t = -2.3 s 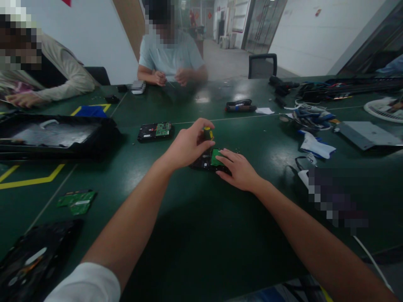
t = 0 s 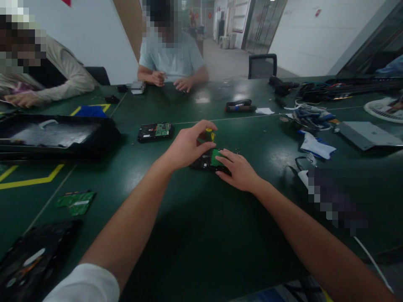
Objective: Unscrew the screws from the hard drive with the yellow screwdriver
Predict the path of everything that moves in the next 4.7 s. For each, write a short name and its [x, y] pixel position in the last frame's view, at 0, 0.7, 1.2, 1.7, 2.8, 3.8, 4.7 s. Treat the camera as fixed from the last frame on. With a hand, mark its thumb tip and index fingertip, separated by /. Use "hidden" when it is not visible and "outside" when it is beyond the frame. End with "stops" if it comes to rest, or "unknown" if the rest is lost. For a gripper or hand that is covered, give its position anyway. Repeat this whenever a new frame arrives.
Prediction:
left hand: [212, 144]/[217, 131] [222, 139]/[218, 131] [218, 129]/[220, 128] [218, 131]/[220, 128] [217, 133]/[218, 127] [218, 131]/[221, 129] [221, 135]/[222, 130]

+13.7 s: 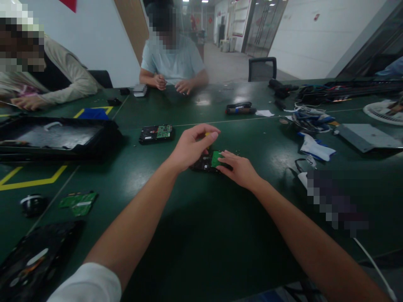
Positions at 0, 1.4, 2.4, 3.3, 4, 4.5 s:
right hand: [219, 167]/[217, 160] [219, 168]/[217, 160] [219, 167]/[216, 160] [221, 167]/[219, 157] [220, 167]/[220, 152] [221, 168]/[220, 153]

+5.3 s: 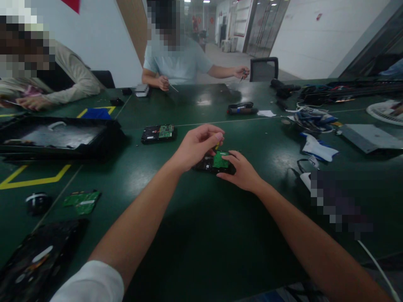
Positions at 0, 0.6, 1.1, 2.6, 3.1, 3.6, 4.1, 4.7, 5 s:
yellow and black screwdriver: [217, 146] [213, 138] stops
left hand: [223, 136]/[224, 135] [220, 137]/[215, 132] [221, 137]/[220, 130] [221, 139]/[222, 132] stops
right hand: [219, 175]/[221, 157] [222, 174]/[222, 157] [219, 174]/[220, 156] [230, 173]/[222, 169] [229, 176]/[221, 169] [229, 173]/[221, 169] stops

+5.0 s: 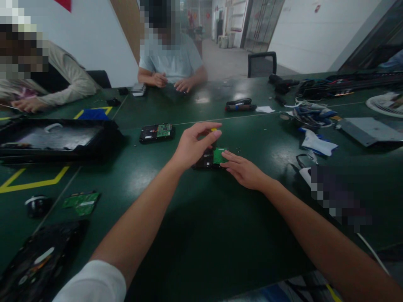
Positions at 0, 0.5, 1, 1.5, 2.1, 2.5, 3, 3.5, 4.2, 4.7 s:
left hand: [220, 133]/[222, 127] [219, 132]/[220, 127] [221, 132]/[221, 130] [216, 127]/[219, 129] [217, 127]/[219, 131] [214, 127]/[216, 127] [221, 130]/[218, 131] [213, 127]/[219, 125] [218, 130]/[218, 127] [222, 133]/[217, 127]

